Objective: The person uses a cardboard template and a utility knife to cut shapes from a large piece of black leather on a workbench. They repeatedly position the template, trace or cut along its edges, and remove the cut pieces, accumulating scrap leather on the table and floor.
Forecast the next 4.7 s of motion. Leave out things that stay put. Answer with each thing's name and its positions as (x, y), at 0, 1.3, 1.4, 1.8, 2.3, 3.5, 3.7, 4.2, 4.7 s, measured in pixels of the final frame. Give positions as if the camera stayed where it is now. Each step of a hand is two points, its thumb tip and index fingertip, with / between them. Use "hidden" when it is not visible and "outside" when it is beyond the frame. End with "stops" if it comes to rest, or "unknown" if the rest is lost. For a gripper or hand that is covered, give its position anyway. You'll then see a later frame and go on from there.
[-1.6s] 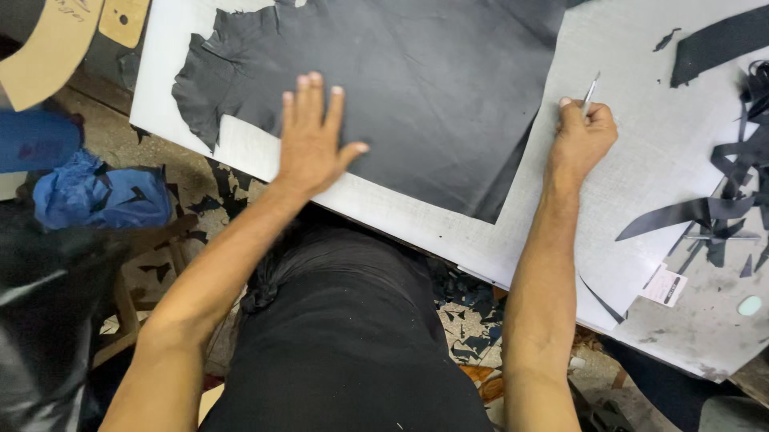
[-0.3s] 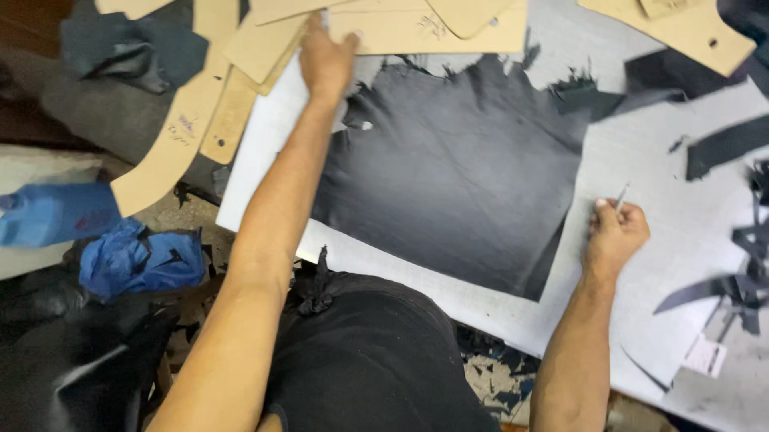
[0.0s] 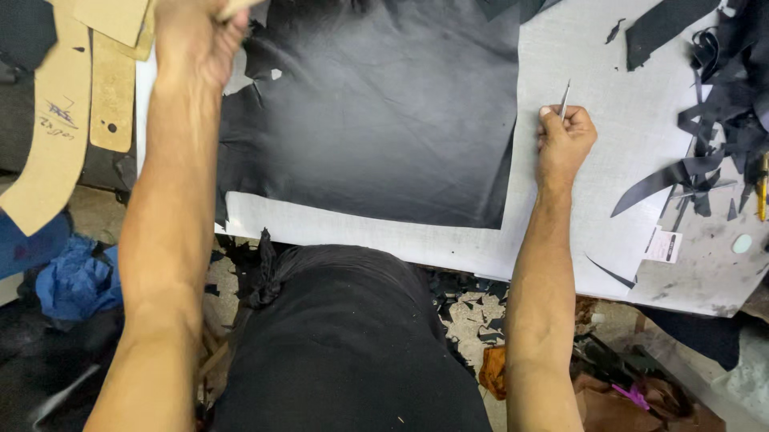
rectangular cardboard template with drawn line: (240, 6) (403, 187) (402, 189) (392, 199) (398, 188) stops
silver utility knife: (564, 102) (471, 242) (470, 242) (462, 268) (471, 242) (487, 228) (493, 228) (539, 242) (482, 238)
left hand: (233, 14)/outside (310, 211)/(307, 185) (309, 211)/(308, 185) (301, 207)/(301, 184) (301, 209)/(306, 187) (303, 202)/(311, 181) (302, 206)/(307, 183) (302, 207)/(302, 197) (309, 206)/(311, 191)
right hand: (545, 103)/(549, 108) (472, 237)/(475, 223) (473, 235)/(475, 221) (455, 258)/(461, 244) (472, 233)/(475, 217) (481, 222)/(483, 210) (483, 223)/(490, 210) (526, 231)/(531, 225) (485, 231)/(486, 219)

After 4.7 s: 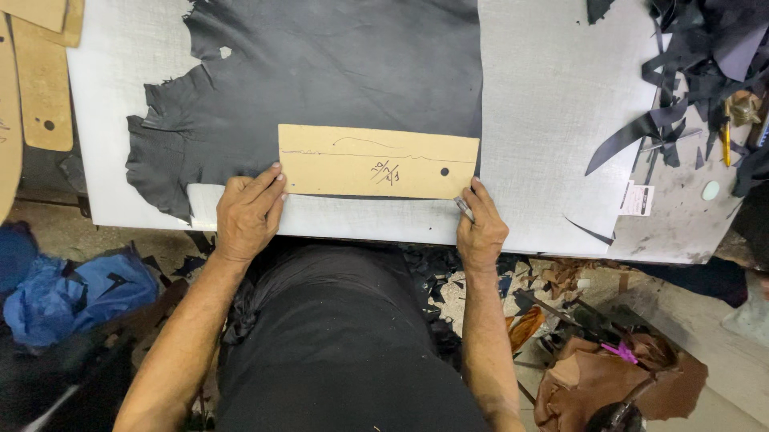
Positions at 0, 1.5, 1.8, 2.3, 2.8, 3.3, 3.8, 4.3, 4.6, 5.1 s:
silver utility knife: (465, 209) (467, 210) (504, 206) (467, 195) (457, 213) (465, 213) (479, 210) (524, 148) (382, 132) (399, 140)
left hand: (284, 193)/(284, 176) (276, 194)/(277, 180) (290, 195)/(289, 179) (425, 218)/(436, 174) (413, 208)/(426, 167) (287, 199)/(285, 172) (294, 198)/(293, 172) (343, 235)/(347, 213) (383, 240)/(375, 187) (377, 243)/(359, 188)
right hand: (468, 201)/(467, 189) (459, 202)/(458, 189) (479, 200)/(483, 192) (464, 199)/(470, 203) (457, 204)/(459, 187) (462, 204)/(465, 191) (468, 202)/(475, 188) (519, 162)/(522, 134) (393, 142)/(388, 118) (410, 149)/(403, 131)

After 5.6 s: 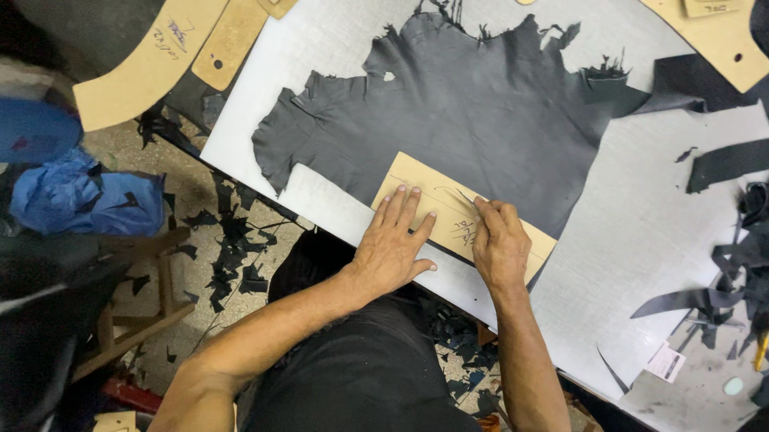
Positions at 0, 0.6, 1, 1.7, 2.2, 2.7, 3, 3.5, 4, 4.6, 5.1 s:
rectangular cardboard template with drawn line: (463, 220) (464, 217) (456, 224) (452, 221) (461, 228) (476, 235) (478, 239) (476, 234) (464, 227) (443, 177) (365, 85)
silver utility knife: (470, 202) (412, 158) (514, 235) (522, 256) (499, 327) (399, 202) (400, 210) (388, 243) (439, 264) (494, 287) (524, 290)
left hand: (435, 269)/(433, 214) (428, 268)/(442, 220) (419, 261)/(436, 219) (482, 270)/(523, 248) (490, 257)/(507, 250) (447, 197)/(449, 200) (452, 198)/(449, 200) (442, 206)/(461, 206) (409, 192)/(458, 204) (374, 178)/(389, 152) (320, 132)/(337, 108)
right hand: (482, 217)/(477, 200) (428, 175)/(418, 152) (546, 260)/(535, 232) (534, 268)/(541, 260) (493, 338)/(504, 329) (391, 193)/(397, 185) (391, 193)/(397, 187) (386, 251)/(388, 236) (466, 281)/(451, 256) (505, 291)/(516, 288) (518, 285)/(523, 296)

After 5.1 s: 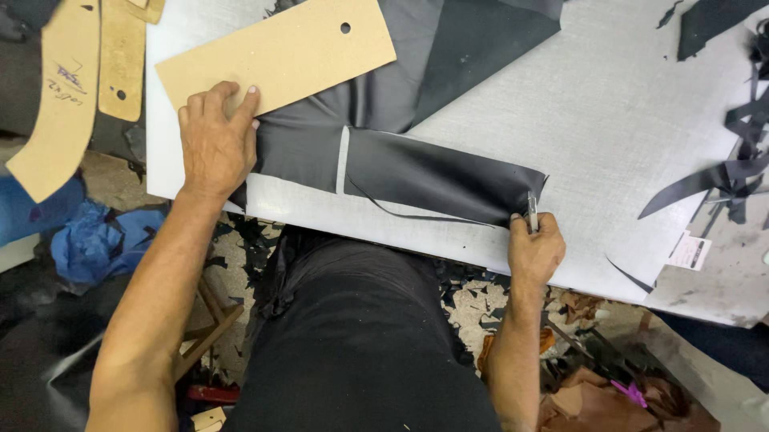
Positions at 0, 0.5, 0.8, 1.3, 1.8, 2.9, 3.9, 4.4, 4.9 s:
large black leather hide: (396, 84) (396, 84) (415, 50) (416, 66) (409, 69) (427, 30) (418, 84) stops
silver utility knife: (532, 214) (518, 222) (371, 181) (351, 169) (442, 174) (575, 227) (612, 224) stops
rectangular black leather piece: (442, 178) (446, 183) (447, 183) (444, 183) (386, 194) (471, 188) stops
yellow pencil: outside outside outside outside outside outside outside (548, 213) (556, 213)
left hand: (253, 124)/(258, 94) (376, 150)/(391, 139) (361, 115)/(370, 92) (368, 120)/(368, 73) (350, 93)/(356, 69) (446, 106)/(426, 67) (351, 174)/(340, 158) (363, 168)/(352, 152) (360, 164)/(352, 153)
right hand: (514, 214)/(523, 224) (503, 211)/(512, 213) (385, 182)/(386, 160) (364, 174)/(363, 166) (430, 176)/(434, 160) (576, 221)/(580, 227) (762, 230)/outside (531, 200)/(536, 192) (536, 198)/(540, 191)

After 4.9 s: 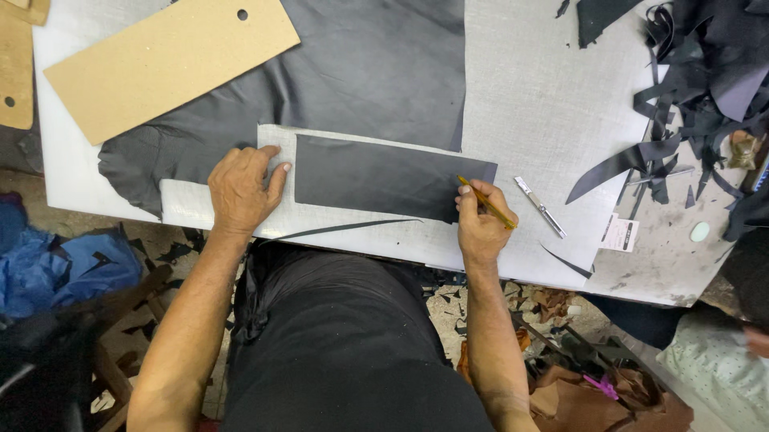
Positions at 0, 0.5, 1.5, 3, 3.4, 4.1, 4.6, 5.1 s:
rectangular cardboard template with drawn line: (172, 64) (172, 64) (172, 64) (172, 64) (172, 64) (172, 64) (162, 7) hidden
rectangular black leather piece: (390, 178) (390, 178) (390, 178) (390, 178) (397, 181) (177, 79) (118, 21) outside
yellow pencil: (487, 202) (452, 194) (378, 174) (632, 216) (650, 196) stops
left hand: (287, 164)/(276, 152) (293, 167)/(276, 153) (299, 169)/(279, 153) (291, 172)/(276, 160) (295, 184)/(286, 163) (144, 113)/(145, 106) (98, 107)/(83, 75) (133, 129)/(102, 118)
right hand: (468, 189)/(473, 182) (433, 181)/(437, 174) (360, 166)/(365, 155) (610, 212)/(612, 218) (492, 218)/(501, 221) (348, 43)/(349, 32) (305, 9)/outside (486, 111)/(501, 113)

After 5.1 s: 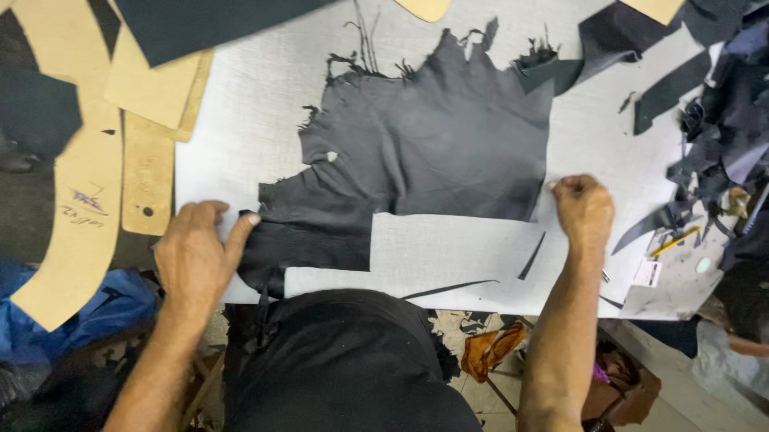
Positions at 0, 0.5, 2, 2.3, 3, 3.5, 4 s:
large black leather hide: (421, 162) (407, 203) (396, 186) stops
rectangular cardboard template with drawn line: hidden hidden hidden outside outside (216, 158) hidden
rectangular black leather piece: (216, 24) (216, 24) (216, 24) (216, 24) (216, 24) (251, 108) (291, 139)
wide cardboard template with hole: outside outside outside outside outside (37, 61) (175, 91)
left hand: (250, 217)/(221, 209) (228, 258)/(201, 249) outside outside outside (193, 53)/(152, 23) (149, 69)/(143, 52)
right hand: (549, 180)/(560, 180) (503, 227)/(508, 236) (452, 286)/(458, 280) (449, 300)/(455, 295) (471, 267)/(476, 263) (468, 311)/(473, 305) (480, 289)/(484, 284)

